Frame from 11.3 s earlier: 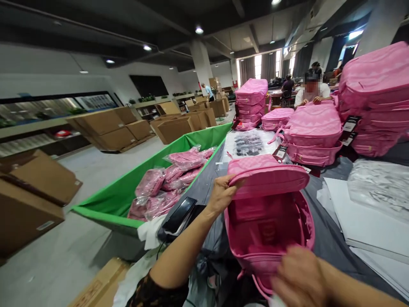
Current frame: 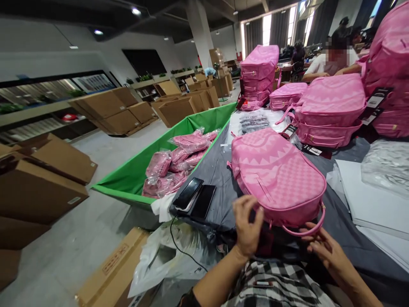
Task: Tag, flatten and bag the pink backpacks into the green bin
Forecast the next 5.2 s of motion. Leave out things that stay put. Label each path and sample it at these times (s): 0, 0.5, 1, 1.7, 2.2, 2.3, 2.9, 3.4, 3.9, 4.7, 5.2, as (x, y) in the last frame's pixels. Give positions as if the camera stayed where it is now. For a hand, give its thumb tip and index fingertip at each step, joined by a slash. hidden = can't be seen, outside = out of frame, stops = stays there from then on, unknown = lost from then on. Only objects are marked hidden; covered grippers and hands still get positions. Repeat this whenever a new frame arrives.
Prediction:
pink patterned backpack: (278, 179) (296, 151) (269, 176) (268, 173) stops
translucent wrapping sheet: hidden hidden hidden (401, 250) (345, 270) (334, 266) (328, 265) (300, 243) (291, 241) (283, 246) (282, 248)
right hand: (310, 233)/(304, 226) (266, 207)/(276, 213) (265, 230)/(263, 222) outside/(404, 237) (343, 269)/(344, 261) (334, 268)/(333, 262) (315, 237)/(312, 240) (279, 217)/(286, 219) (281, 216)/(283, 214) (278, 223)/(276, 219) (281, 227)/(278, 221)

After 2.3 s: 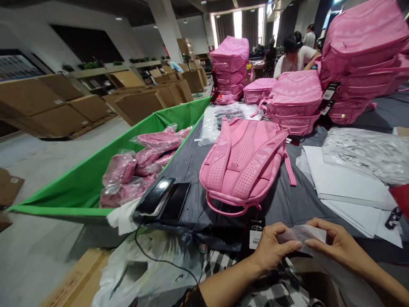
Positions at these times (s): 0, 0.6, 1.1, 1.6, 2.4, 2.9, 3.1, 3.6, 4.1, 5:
translucent wrapping sheet: (304, 239) (300, 240) (277, 225) (268, 226) (260, 231) (259, 234) (260, 232) (262, 236) stops
left hand: (307, 246)/(294, 249) (257, 213)/(261, 218) (278, 232)/(273, 218) (255, 208)/(254, 208) (252, 208)/(252, 209) (252, 209)/(256, 207) (255, 208)/(255, 205) (245, 206)/(251, 213) (255, 207)/(252, 209) (252, 206)/(256, 211)
right hand: (304, 241)/(304, 236) (288, 217)/(287, 220) (255, 204)/(263, 205) (258, 204)/(260, 201) (255, 210)/(252, 207) (258, 214)/(255, 209) (259, 213)/(256, 207) (251, 205)/(245, 203) (245, 232)/(229, 229) (259, 208)/(255, 212)

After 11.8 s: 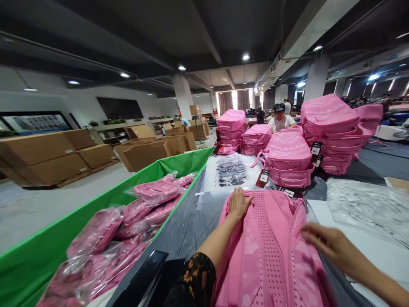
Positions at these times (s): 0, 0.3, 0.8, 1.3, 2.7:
pink patterned backpack: (268, 254) (268, 243) (265, 243) (275, 257) (263, 247)
left hand: (251, 196)/(248, 194) (285, 208)/(288, 202) (286, 211)/(284, 218) (317, 226)/(324, 209) (242, 192)/(241, 193)
right hand: (301, 231)/(304, 235) (292, 188)/(297, 197) (286, 219)/(291, 215) (311, 221)/(320, 220) (266, 201)/(265, 193)

